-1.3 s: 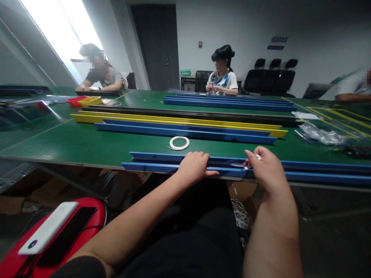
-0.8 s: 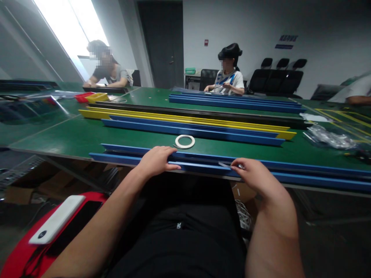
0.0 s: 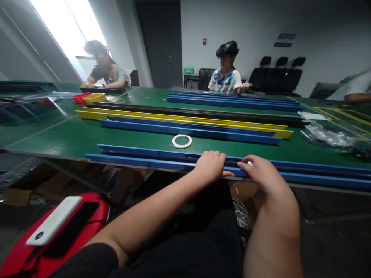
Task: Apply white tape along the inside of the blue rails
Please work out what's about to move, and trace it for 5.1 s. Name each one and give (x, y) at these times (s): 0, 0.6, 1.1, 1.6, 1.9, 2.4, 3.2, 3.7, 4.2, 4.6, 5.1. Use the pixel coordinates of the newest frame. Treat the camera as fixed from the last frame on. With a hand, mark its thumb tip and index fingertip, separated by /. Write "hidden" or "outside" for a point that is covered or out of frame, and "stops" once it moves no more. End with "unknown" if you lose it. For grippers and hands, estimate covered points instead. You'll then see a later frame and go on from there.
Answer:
long blue channel rail: (232, 167) (206, 164) (193, 163) (186, 162) (180, 161) (130, 157) (141, 157) (132, 155) (119, 154) (120, 154) (116, 155)
white tape backing strip: (249, 164) (238, 164) (249, 158) (244, 168) (251, 163) (254, 157) (255, 159) (253, 159) (235, 164) (248, 160) (266, 157)
left hand: (236, 175)/(224, 160) (188, 171)/(186, 153) (182, 169)/(179, 151) (230, 176)/(220, 159) (222, 176)/(213, 160) (173, 166)/(173, 150) (230, 174)/(217, 159) (204, 170)/(197, 155) (178, 167)/(177, 150) (205, 172)/(202, 154) (208, 172)/(203, 155)
right hand: (239, 161)/(242, 163) (236, 162)/(238, 168) (237, 152)/(243, 159) (236, 168)/(237, 170) (242, 161)/(246, 167) (239, 154)/(244, 158) (244, 152)/(250, 161) (242, 156)/(245, 159) (237, 166)/(230, 163) (240, 157)/(246, 164) (256, 149)/(261, 155)

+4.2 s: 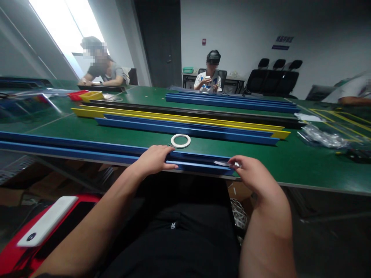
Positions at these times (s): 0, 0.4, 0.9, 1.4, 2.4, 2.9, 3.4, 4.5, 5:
long blue channel rail: (116, 153) (117, 154) (113, 154) (110, 154) (110, 154) (110, 154) (110, 154) (98, 151) (99, 152)
white tape backing strip: (233, 164) (247, 160) (263, 157) (251, 166) (256, 170) (252, 167) hidden hidden hidden
left hand: (176, 166)/(175, 150) (203, 172)/(201, 154) (206, 172)/(202, 155) (206, 172)/(201, 155) (206, 171)/(201, 155) (206, 171)/(201, 155) (206, 171)/(201, 155) (204, 169)/(204, 151) (176, 155)/(176, 146)
right hand: (235, 166)/(228, 164) (239, 157)/(244, 164) (254, 149)/(259, 156) (255, 153)/(257, 159) (259, 150)/(261, 156) (260, 150)/(261, 156) (258, 149)/(259, 155) (204, 154)/(204, 156) (200, 156)/(206, 158)

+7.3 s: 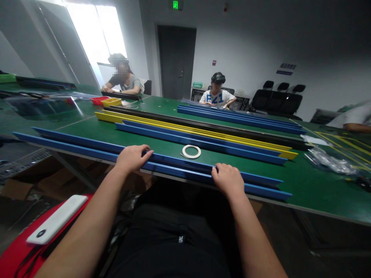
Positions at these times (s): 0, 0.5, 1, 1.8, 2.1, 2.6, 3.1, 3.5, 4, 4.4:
long blue channel rail: (158, 164) (163, 165) (199, 174) (208, 176) (204, 174) (211, 176) (229, 180) (236, 181) (238, 181) (243, 183)
left hand: (154, 152)/(151, 152) (154, 152)/(150, 155) (191, 161)/(185, 163) (197, 168)/(195, 163) (164, 155)/(162, 152) (160, 154)/(155, 156) (187, 159)/(180, 162) (205, 164)/(195, 165) (176, 158)/(173, 157) (159, 154)/(155, 155)
right hand: (214, 168)/(217, 171) (217, 169)/(220, 172) (258, 179)/(257, 177) (229, 173)/(234, 177) (208, 169)/(213, 170) (210, 169)/(215, 172) (239, 175)/(241, 175) (256, 179)/(257, 178) (247, 173)/(249, 179) (211, 168)/(217, 172)

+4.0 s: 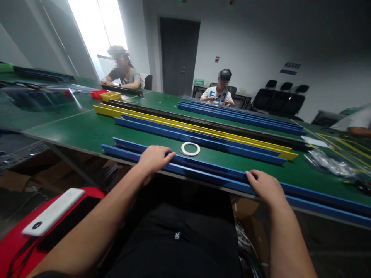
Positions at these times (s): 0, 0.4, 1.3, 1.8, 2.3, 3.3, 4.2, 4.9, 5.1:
long blue channel rail: (237, 180) (241, 181) (250, 185) (258, 186) stops
left hand: (175, 154)/(171, 154) (158, 150)/(154, 151) (198, 159)/(190, 162) (209, 164)/(200, 163) (186, 171)/(187, 155) (184, 174)/(184, 157) stops
right hand: (246, 172)/(248, 178) (209, 166)/(216, 170) (256, 180)/(256, 178) (262, 179)/(264, 182) (220, 170)/(226, 172) (220, 171)/(223, 168) (218, 182)/(218, 181) (218, 182)/(218, 180) (217, 178)/(218, 174)

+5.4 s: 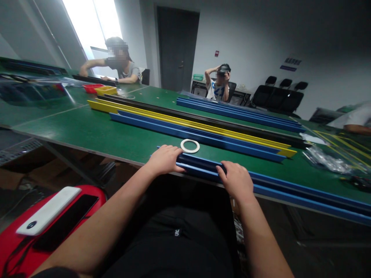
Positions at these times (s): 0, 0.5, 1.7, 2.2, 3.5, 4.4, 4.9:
long blue channel rail: (261, 185) (262, 186) (263, 180) (259, 175) (273, 172) (279, 175) (281, 173)
left hand: (184, 171)/(184, 154) (185, 171)/(186, 153) (186, 165)/(187, 154) (181, 143)/(187, 150) (185, 149)/(187, 155) stops
right hand: (219, 168)/(221, 164) (221, 167)/(225, 168) (245, 173)/(246, 171) (245, 173)/(246, 171) (219, 158)/(219, 161) (196, 154)/(195, 151) (195, 149)/(196, 148)

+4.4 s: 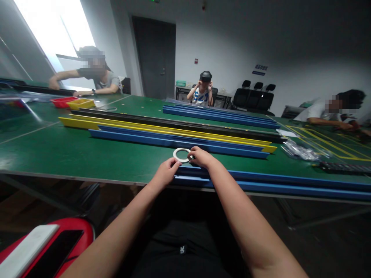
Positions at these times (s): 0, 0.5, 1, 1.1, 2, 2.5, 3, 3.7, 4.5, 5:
long blue channel rail: (270, 182) (271, 181) (277, 183) (282, 186) (266, 183) stops
white tape roll: (183, 155) (187, 154) (207, 161) (208, 161) (195, 157) (191, 158) (192, 158) (195, 160) (227, 164) (246, 166)
left hand: (180, 162)/(181, 165) (179, 161)/(181, 166) (178, 161)/(181, 166) (179, 160)/(181, 166) (182, 155)/(185, 156) (182, 157)/(180, 157) (183, 158)/(182, 154) (180, 156)/(177, 155) (173, 163)/(167, 163) (173, 164)/(169, 166)
right hand: (190, 163)/(188, 159) (188, 158)/(189, 156) (207, 167)/(208, 167) (209, 168)/(210, 169) (202, 155)/(204, 160) (198, 158)/(201, 160) (199, 158)/(201, 160) (203, 157)/(203, 161) (217, 170)/(224, 167) (215, 170)/(223, 169)

